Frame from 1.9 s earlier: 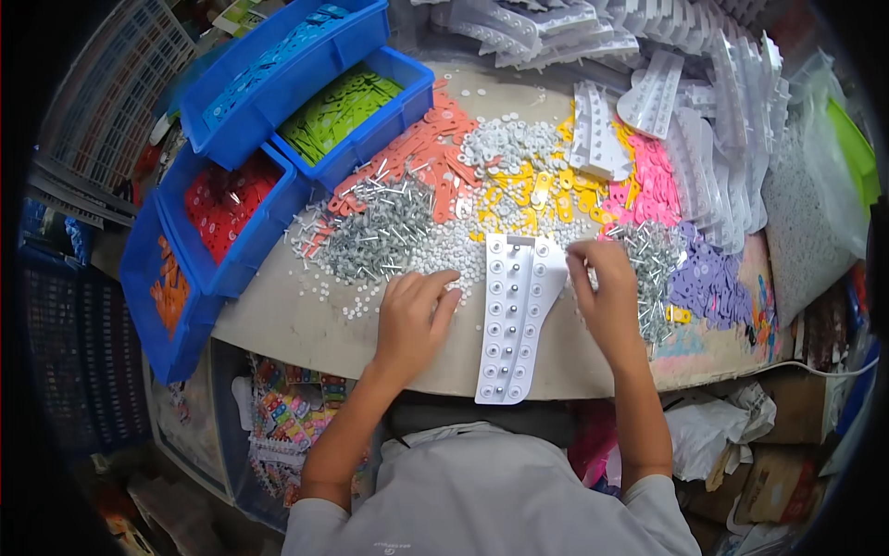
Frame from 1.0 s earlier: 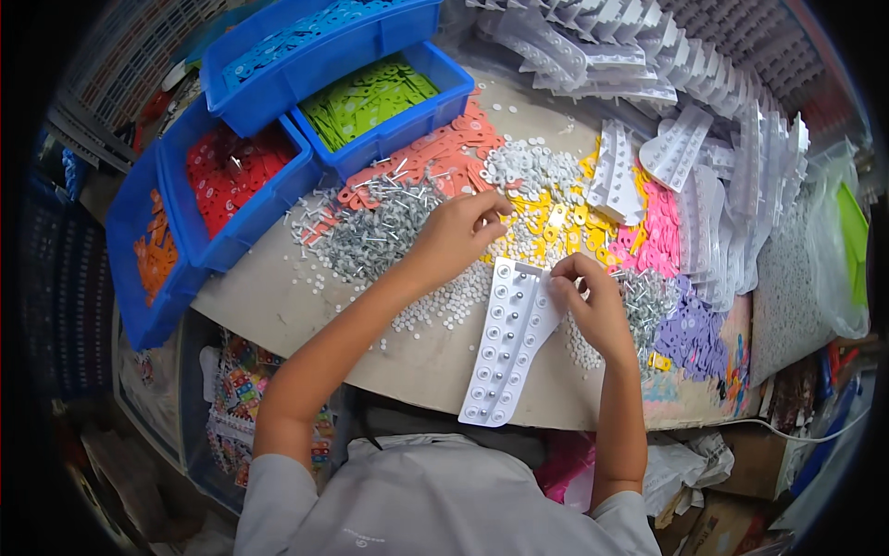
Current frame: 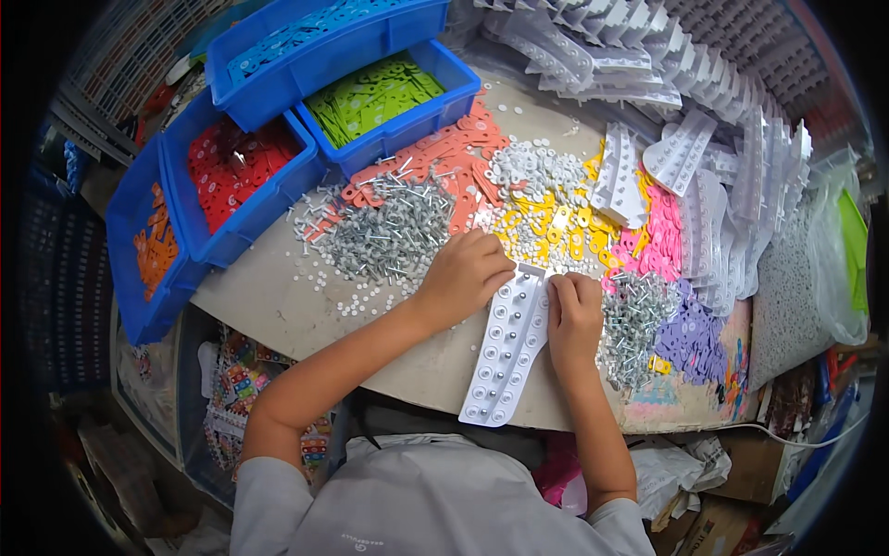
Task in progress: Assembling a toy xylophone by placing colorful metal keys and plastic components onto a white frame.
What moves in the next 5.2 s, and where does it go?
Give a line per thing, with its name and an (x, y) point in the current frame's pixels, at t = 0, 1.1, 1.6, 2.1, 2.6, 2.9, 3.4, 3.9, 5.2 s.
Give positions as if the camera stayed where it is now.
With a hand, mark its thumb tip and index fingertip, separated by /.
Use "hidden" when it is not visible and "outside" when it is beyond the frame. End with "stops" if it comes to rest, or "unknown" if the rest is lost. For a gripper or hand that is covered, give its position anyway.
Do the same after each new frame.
left hand: (508, 277)/(508, 268) (474, 183)/(467, 175) (472, 193)/(469, 187) (501, 257)/(500, 251) (507, 295)/(508, 288) (506, 294)/(505, 286) (502, 253)/(501, 246) (523, 188)/(515, 186) (493, 309)/(491, 302)
right hand: (553, 290)/(556, 283) (568, 278)/(570, 269) (563, 207)/(565, 202) (588, 205)/(590, 200) (557, 303)/(560, 295) (551, 305)/(555, 300) (546, 306)/(550, 300) (588, 270)/(590, 263) (538, 327)/(543, 318)

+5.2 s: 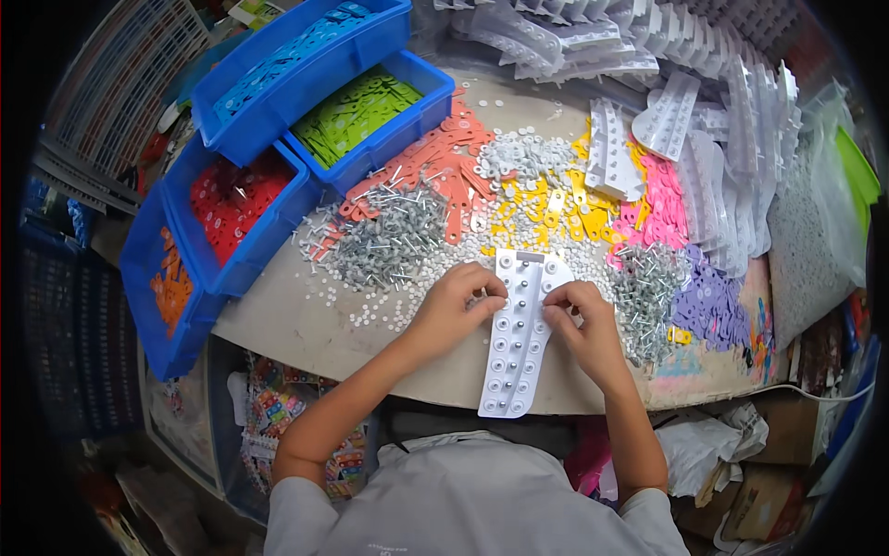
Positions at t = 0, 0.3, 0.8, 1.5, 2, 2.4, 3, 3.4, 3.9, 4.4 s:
left hand: (500, 302)/(498, 295) (507, 304)/(503, 297) (499, 299)/(499, 292) (510, 193)/(509, 187) (504, 302)/(503, 297) (504, 327)/(505, 320) (504, 323)/(504, 317) (482, 277)/(485, 262) (483, 275)/(486, 260) (476, 273)/(480, 257)
right hand: (548, 313)/(552, 304) (545, 312)/(551, 305) (544, 314)/(548, 305) (595, 226)/(596, 220) (588, 249)/(592, 244) (545, 331)/(545, 322) (545, 337)/(542, 321) (546, 331)/(546, 323) (549, 329)/(550, 323) (609, 216)/(610, 208)

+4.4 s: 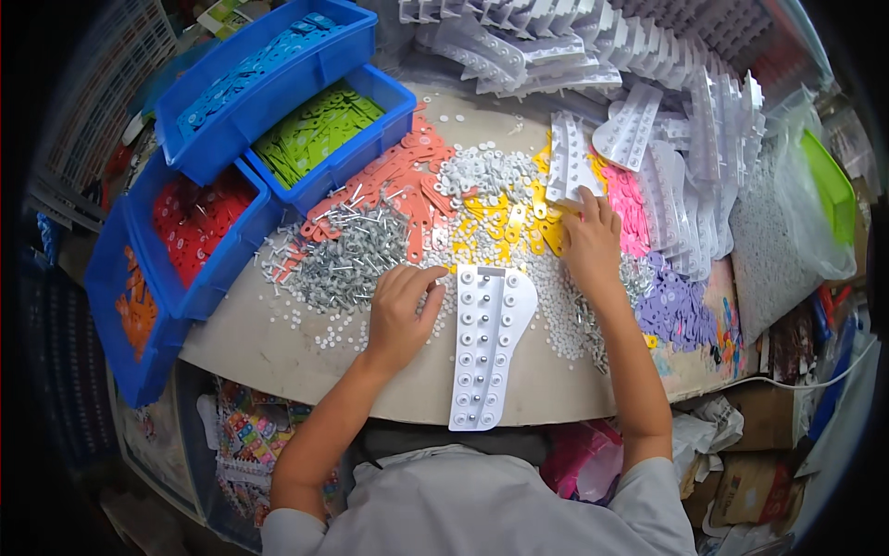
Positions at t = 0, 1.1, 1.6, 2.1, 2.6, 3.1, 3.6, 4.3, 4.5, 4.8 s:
left hand: (439, 290)/(441, 274) (435, 284)/(436, 274) (435, 281)/(436, 267) (478, 385)/(490, 370) (477, 391)/(478, 389) (459, 360)/(460, 351) (465, 360)/(463, 355) (447, 264)/(444, 257) (435, 182)/(432, 176) (434, 185)/(430, 180)
right hand: (569, 227)/(570, 219) (559, 192)/(557, 185) (554, 201)/(556, 201) (503, 366)/(494, 364) (496, 380)/(490, 376) (504, 361)/(506, 357) (501, 361)/(506, 356) (495, 363)/(502, 356) (499, 363)/(503, 357) (550, 274)/(552, 268)

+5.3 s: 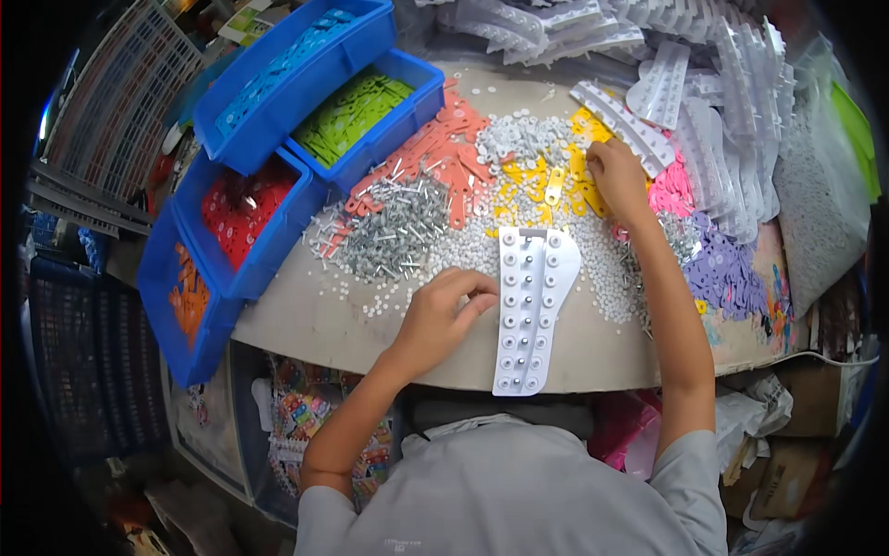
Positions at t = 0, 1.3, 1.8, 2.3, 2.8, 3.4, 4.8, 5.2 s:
left hand: (492, 298)/(493, 289) (513, 347)/(508, 339) (491, 191)/(487, 184) (500, 170)/(497, 165) (504, 323)/(505, 311) (508, 346)/(507, 339) (512, 367)/(505, 363) (512, 368)/(505, 363)
right hand: (594, 161)/(595, 158) (546, 349)/(548, 340) (564, 322)/(564, 316) (606, 156)/(606, 150) (596, 148)/(598, 145) (604, 232)/(609, 225) (539, 365)/(544, 358) (540, 361)/(546, 356)

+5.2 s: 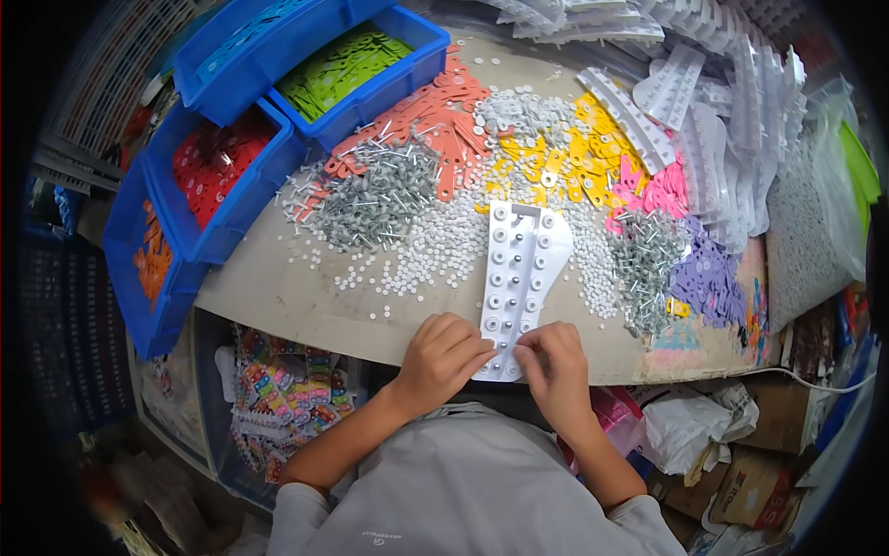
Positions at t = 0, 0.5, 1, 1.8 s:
right hand: (521, 349)/(527, 345) (537, 339)/(538, 344) (528, 357)/(529, 351) (540, 354)/(543, 348)

